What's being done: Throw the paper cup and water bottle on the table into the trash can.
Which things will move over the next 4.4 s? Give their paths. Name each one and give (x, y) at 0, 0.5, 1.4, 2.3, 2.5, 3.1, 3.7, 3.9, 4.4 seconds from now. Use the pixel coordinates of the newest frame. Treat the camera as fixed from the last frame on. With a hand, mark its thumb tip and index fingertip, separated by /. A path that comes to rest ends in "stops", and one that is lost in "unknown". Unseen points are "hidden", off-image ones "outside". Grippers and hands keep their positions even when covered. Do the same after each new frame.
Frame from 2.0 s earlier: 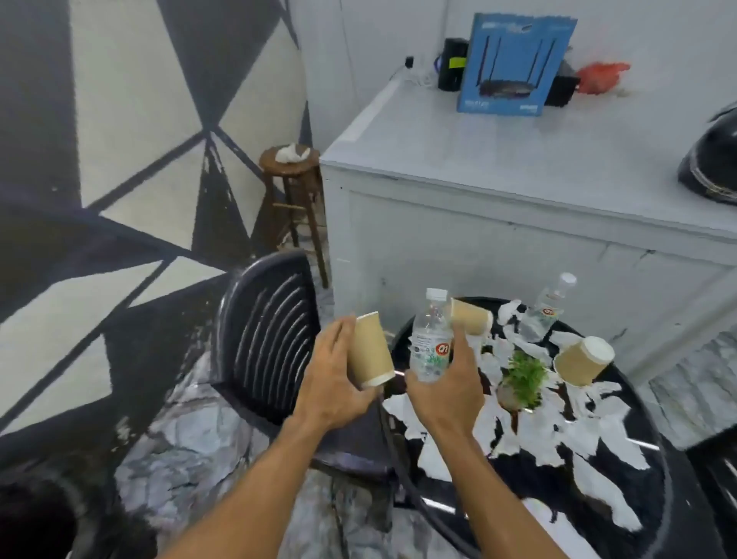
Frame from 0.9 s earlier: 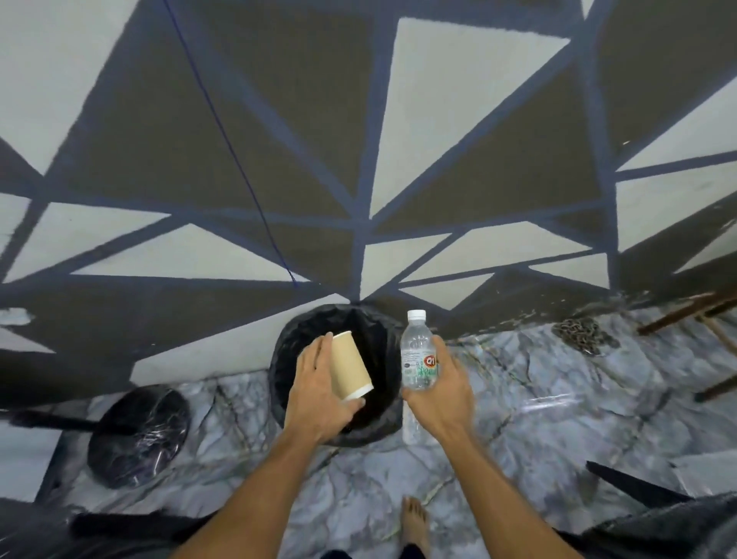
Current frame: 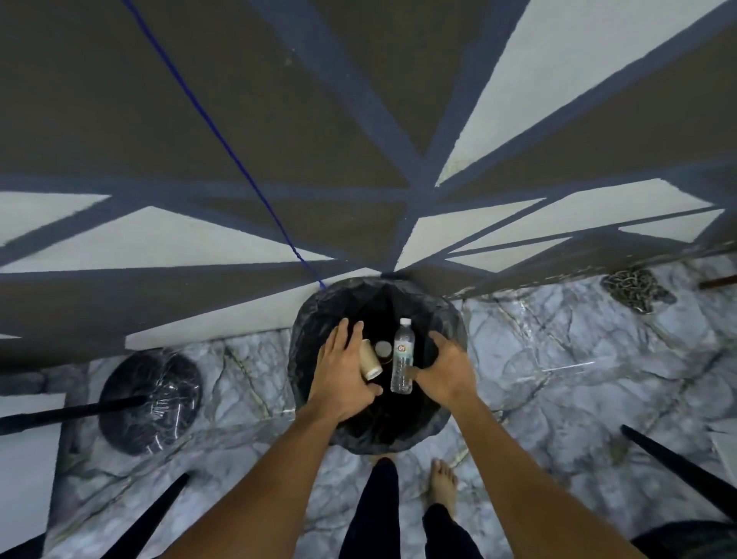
clear water bottle: (403, 357) (398, 372) stops
left hand: (383, 386)/(356, 317) (387, 369)/(381, 317) outside unknown
right hand: (402, 369)/(431, 330) (421, 366)/(435, 346) outside unknown

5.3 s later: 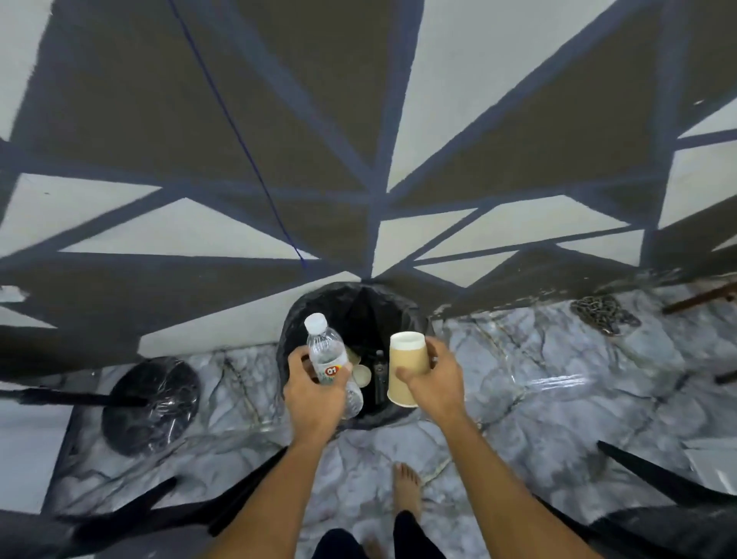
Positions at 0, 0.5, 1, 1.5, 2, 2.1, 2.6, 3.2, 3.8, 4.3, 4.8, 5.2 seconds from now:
clear water bottle: (332, 363) (357, 336) (351, 338) stops
brown paper cup: (407, 369) (386, 349) (367, 352) hidden hidden hidden hidden hidden hidden hidden (350, 404) (350, 404)
brown paper cup: outside outside outside outside outside outside outside outside outside outside outside (462, 434)
left hand: (349, 365)/(315, 348) (353, 304)/(327, 283) (364, 303)/(359, 287) (493, 352)/(503, 329) outside outside outside outside outside unknown
right hand: (396, 374)/(419, 341) (370, 331)/(408, 316) (381, 316)/(404, 308) (512, 386)/(541, 375) outside outside unknown

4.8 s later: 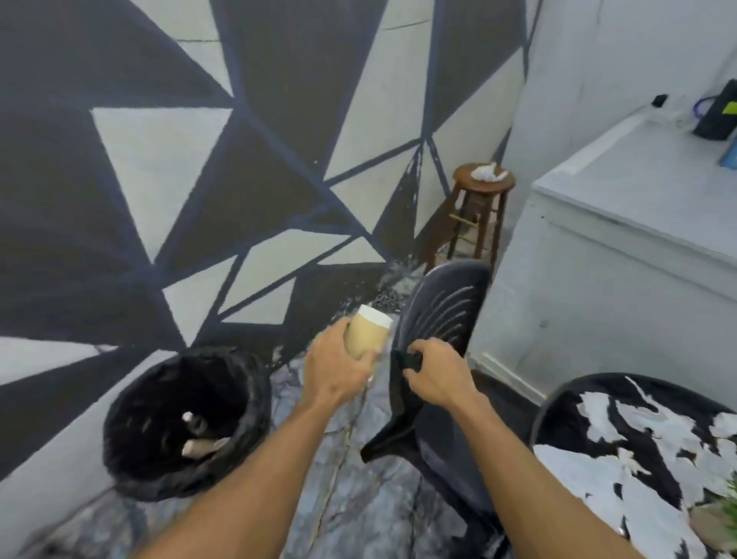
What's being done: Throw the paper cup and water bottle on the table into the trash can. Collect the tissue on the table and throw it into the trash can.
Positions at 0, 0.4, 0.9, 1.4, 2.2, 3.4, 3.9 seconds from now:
brown paper cup: (367, 333) (238, 368) (155, 374) (159, 366) hidden hidden hidden
bunch of white tissue: (599, 490) (599, 490) (599, 490) (599, 490) (599, 490) (599, 490) (605, 507)
left hand: (376, 349)/(352, 321) (242, 373)/(211, 359) (161, 365)/(129, 366) (141, 342)/(114, 346) (193, 313)/(192, 304) (568, 486)/(589, 478) (572, 473)/(593, 479)
right hand: (407, 369)/(410, 353) (277, 377)/(279, 362) (206, 354)/(206, 345) (185, 340)/(188, 333) (219, 311)/(230, 305) outside outside

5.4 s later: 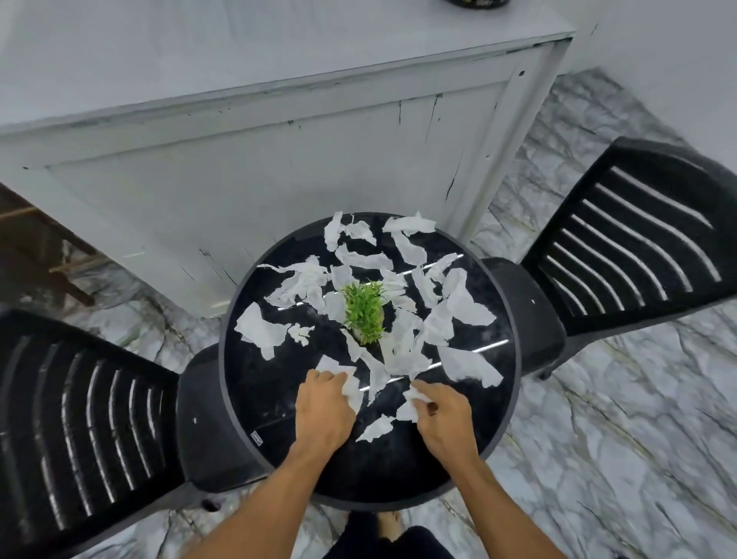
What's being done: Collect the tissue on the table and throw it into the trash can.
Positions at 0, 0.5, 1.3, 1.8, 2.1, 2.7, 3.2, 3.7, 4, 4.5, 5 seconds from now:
bunch of white tissue: (343, 383) (388, 390) (391, 427) (431, 351) (428, 365) (452, 337) (441, 347) (411, 375) (415, 365) (392, 376) (271, 348)
bunch of white tissue: (412, 403) (470, 378) (416, 387) (455, 387) (480, 383) (471, 360) (467, 361) (460, 314) (453, 323) (439, 347) (331, 390)
left hand: (339, 400)/(345, 386) (365, 402)/(378, 393) (376, 442)/(376, 423) (411, 366)/(414, 343) (420, 377)/(410, 357) (439, 346)/(431, 324) (431, 361)/(433, 362) (401, 391)/(397, 374) (407, 380)/(399, 364) (384, 393)/(375, 372) (268, 365)/(254, 348)
right hand: (416, 402)/(412, 385) (470, 390)/(460, 390) (416, 381)/(409, 386) (452, 395)/(439, 375) (487, 385)/(473, 376) (477, 372)/(464, 359) (477, 370)/(458, 357) (466, 328)/(462, 316) (463, 336)/(453, 324) (451, 364)/(447, 353) (337, 397)/(334, 384)

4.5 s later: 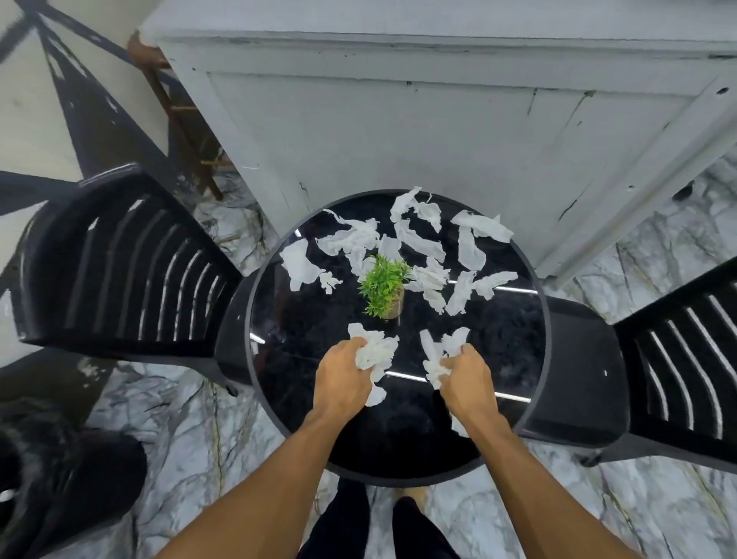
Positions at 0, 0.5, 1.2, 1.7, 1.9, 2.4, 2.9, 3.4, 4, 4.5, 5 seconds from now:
bunch of white tissue: (375, 354) (293, 280) (301, 279) (281, 291) (260, 297) (103, 379) outside outside outside (16, 509) outside
bunch of white tissue: (441, 354) (325, 340) (322, 304) (319, 314) (300, 304) (151, 357) outside outside outside (28, 521) (11, 515)
left hand: (365, 366)/(367, 345) (283, 292)/(280, 273) (290, 282)/(284, 286) (269, 295)/(262, 302) (249, 303)/(247, 313) (102, 384)/(98, 369) outside outside outside (13, 516)/(10, 516) outside
right hand: (449, 378)/(450, 365) (326, 348)/(331, 336) (320, 297)/(322, 282) (323, 308)/(326, 290) (302, 299)/(305, 283) (154, 352)/(148, 339) outside outside outside (20, 522)/(30, 515) (10, 502)/(21, 495)

